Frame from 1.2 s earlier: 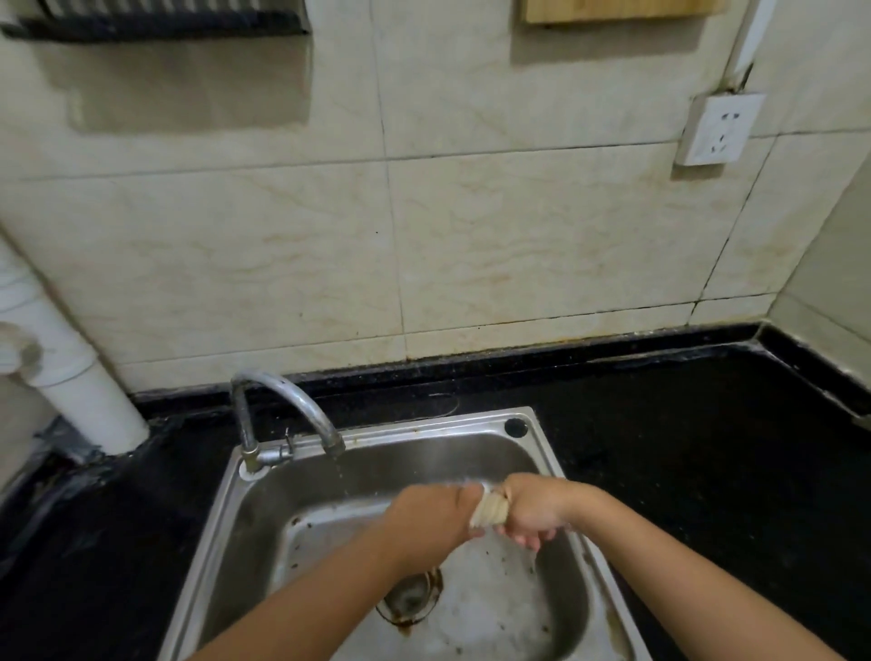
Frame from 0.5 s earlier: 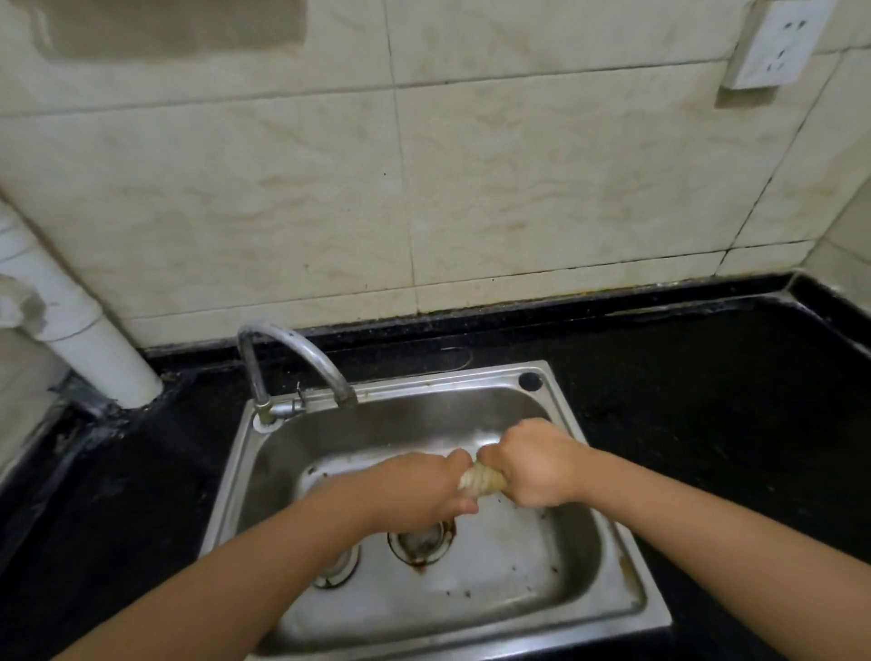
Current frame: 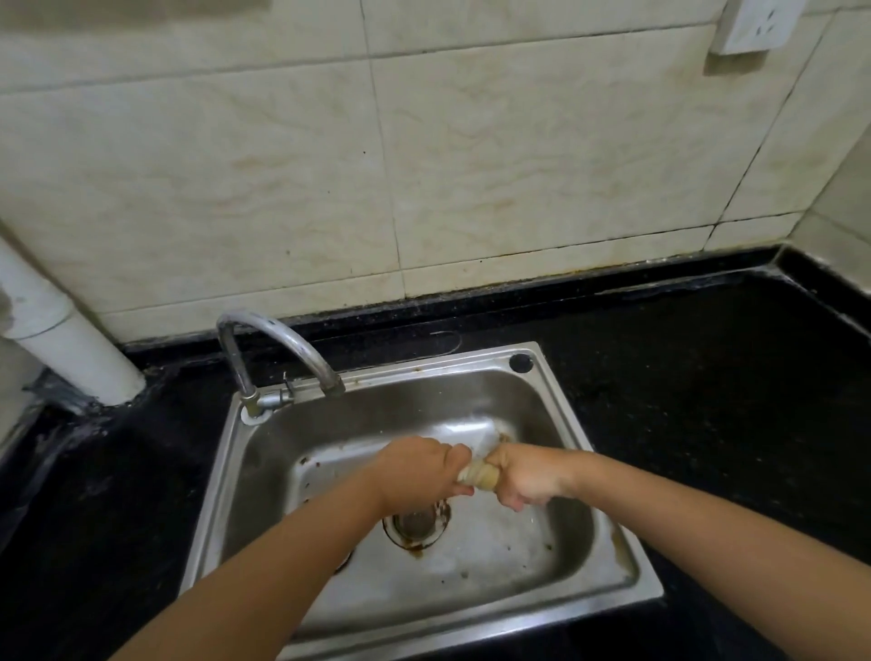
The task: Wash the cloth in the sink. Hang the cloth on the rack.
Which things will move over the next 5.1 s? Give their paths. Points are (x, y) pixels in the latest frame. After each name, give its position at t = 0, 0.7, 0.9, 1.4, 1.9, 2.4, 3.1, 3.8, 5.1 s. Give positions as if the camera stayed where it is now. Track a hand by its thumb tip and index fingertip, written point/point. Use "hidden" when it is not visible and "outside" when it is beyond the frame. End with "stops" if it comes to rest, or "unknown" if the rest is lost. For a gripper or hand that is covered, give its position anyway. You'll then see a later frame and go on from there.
stained beige and white cloth: (479, 473) (456, 376) (430, 331) (322, 280) (263, 331) (253, 280) outside outside outside
left hand: (475, 477)/(458, 455) (429, 379)/(434, 364) (424, 332)/(418, 324) (287, 257)/(292, 242) (218, 268)/(226, 269) (219, 250)/(196, 208) (129, 16)/outside outside outside
right hand: (508, 502)/(499, 496) (481, 383)/(467, 360) (443, 321)/(433, 284) (369, 251)/(335, 231) (333, 301)/(333, 317) (288, 273)/(285, 268) outside outside outside

